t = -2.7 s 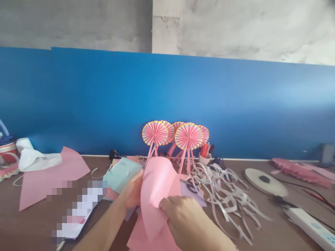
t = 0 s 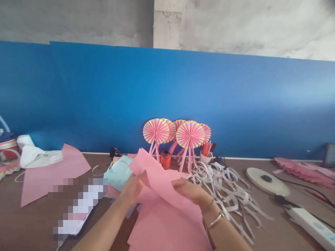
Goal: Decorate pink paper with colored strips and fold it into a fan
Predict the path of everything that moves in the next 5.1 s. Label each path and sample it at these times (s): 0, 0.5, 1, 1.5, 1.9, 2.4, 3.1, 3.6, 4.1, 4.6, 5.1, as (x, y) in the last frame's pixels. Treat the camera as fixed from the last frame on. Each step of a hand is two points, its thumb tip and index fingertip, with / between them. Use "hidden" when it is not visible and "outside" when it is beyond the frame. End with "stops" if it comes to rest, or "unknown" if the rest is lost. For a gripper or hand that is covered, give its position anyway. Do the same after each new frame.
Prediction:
pink paper sheet: (160, 181) (158, 184) (160, 190) (163, 193) (164, 193) (164, 194) (164, 193) (165, 201) (164, 193) (173, 186) (171, 177)
right hand: (171, 191)/(167, 187) (168, 181)/(171, 182) (169, 175)/(168, 179) (174, 169)/(178, 181) (175, 169)/(182, 181) (176, 168)/(186, 181) (176, 168)/(186, 180) (174, 168)/(184, 179) (175, 167)/(182, 178) (182, 163)/(183, 171) (185, 160)/(184, 170)

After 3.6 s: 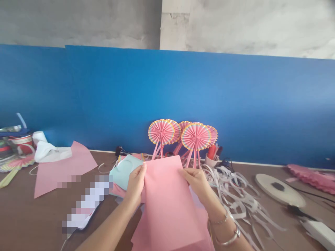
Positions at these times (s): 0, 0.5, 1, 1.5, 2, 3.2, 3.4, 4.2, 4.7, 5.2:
pink paper sheet: (170, 202) (168, 195) (177, 188) (176, 178) (171, 168) (160, 167) (158, 170) (170, 189) (169, 194) (170, 199)
left hand: (149, 163)/(152, 171) (151, 166)/(150, 180) (163, 178)/(161, 191) (165, 183)/(163, 194) (165, 188)/(163, 191) unknown
right hand: (179, 169)/(189, 182) (179, 169)/(186, 180) (187, 164)/(188, 173) (190, 162)/(189, 172) (181, 172)/(182, 179) (166, 192)/(161, 193) (172, 179)/(169, 181) (184, 166)/(185, 178) (187, 164)/(193, 176) (190, 162)/(192, 174)

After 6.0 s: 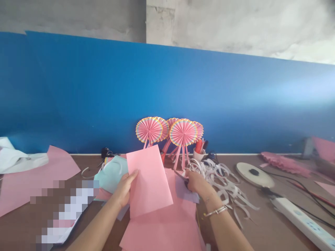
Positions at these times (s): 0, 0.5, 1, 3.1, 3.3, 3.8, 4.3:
pink paper sheet: (149, 181) (137, 169) hidden (128, 166) (130, 167) (135, 169) (134, 169)
black-handled scissors: (184, 180) (186, 176) (174, 185) (166, 181) (164, 181) (162, 177) (162, 175)
left hand: (140, 171)/(142, 170) (128, 166)/(130, 163) unknown
right hand: (192, 184)/(185, 175) (183, 180)/(181, 174) (186, 192)/(171, 190) (165, 180)/(164, 184) (166, 182)/(162, 182) (166, 176)/(165, 183) (164, 173)/(164, 178)

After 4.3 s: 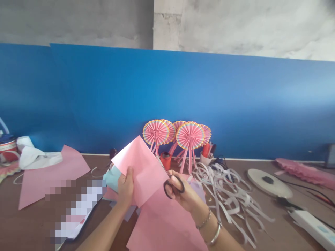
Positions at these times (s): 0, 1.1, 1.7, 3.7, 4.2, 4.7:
pink paper sheet: (141, 170) (149, 177) (148, 176) (163, 190) (150, 179) (145, 174)
black-handled scissors: (169, 178) (171, 173) (170, 174) (176, 168) (194, 183) (202, 195)
left hand: (132, 167)/(134, 169) (140, 171)/(143, 174) (139, 170)/(143, 177) (149, 178)/(148, 187) (143, 171)/(144, 170) (143, 168)/(145, 168)
right hand: (171, 176)/(170, 181) (170, 174)/(170, 180) (168, 176)/(174, 178) (172, 171)/(177, 174) (193, 187)/(195, 184) (185, 171)/(186, 180)

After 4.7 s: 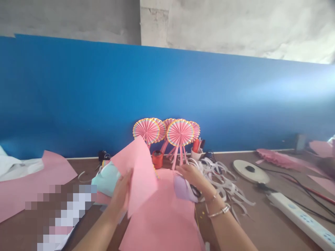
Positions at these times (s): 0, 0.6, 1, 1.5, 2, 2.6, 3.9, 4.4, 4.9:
pink paper sheet: (137, 174) (160, 195) (160, 222) (163, 220) stops
roll of white tape: hidden hidden hidden hidden hidden hidden (169, 182) (168, 184) (172, 168)
left hand: (135, 168)/(137, 168) (142, 185)/(143, 179) (149, 213)/(152, 192) (159, 240)/(165, 211) (158, 241)/(165, 211) (157, 235)/(164, 214) (154, 166)/(157, 169) (159, 170)/(161, 174) (165, 172)/(162, 177)
right hand: (177, 168)/(178, 176) (181, 184)/(184, 187) (177, 196)/(168, 197) (195, 174)/(191, 177) (197, 163)/(195, 166) (204, 155)/(204, 160) (172, 170)/(173, 179) (169, 172)/(169, 178) (181, 161)/(177, 161)

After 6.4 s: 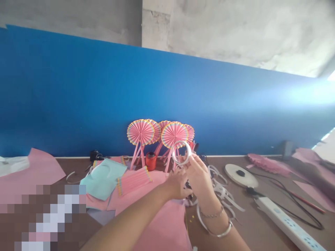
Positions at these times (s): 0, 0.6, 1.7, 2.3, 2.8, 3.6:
roll of white tape: (182, 153) (166, 159) (161, 169) (170, 182) stops
left hand: (192, 190)/(194, 172) (158, 166)/(159, 152) (144, 170)/(144, 173) (121, 192)/(116, 189) (117, 199)/(115, 195) (117, 202)/(116, 198)
right hand: (190, 156)/(187, 157) (169, 168)/(166, 170) (159, 179)/(160, 183) (166, 186)/(166, 198) unknown

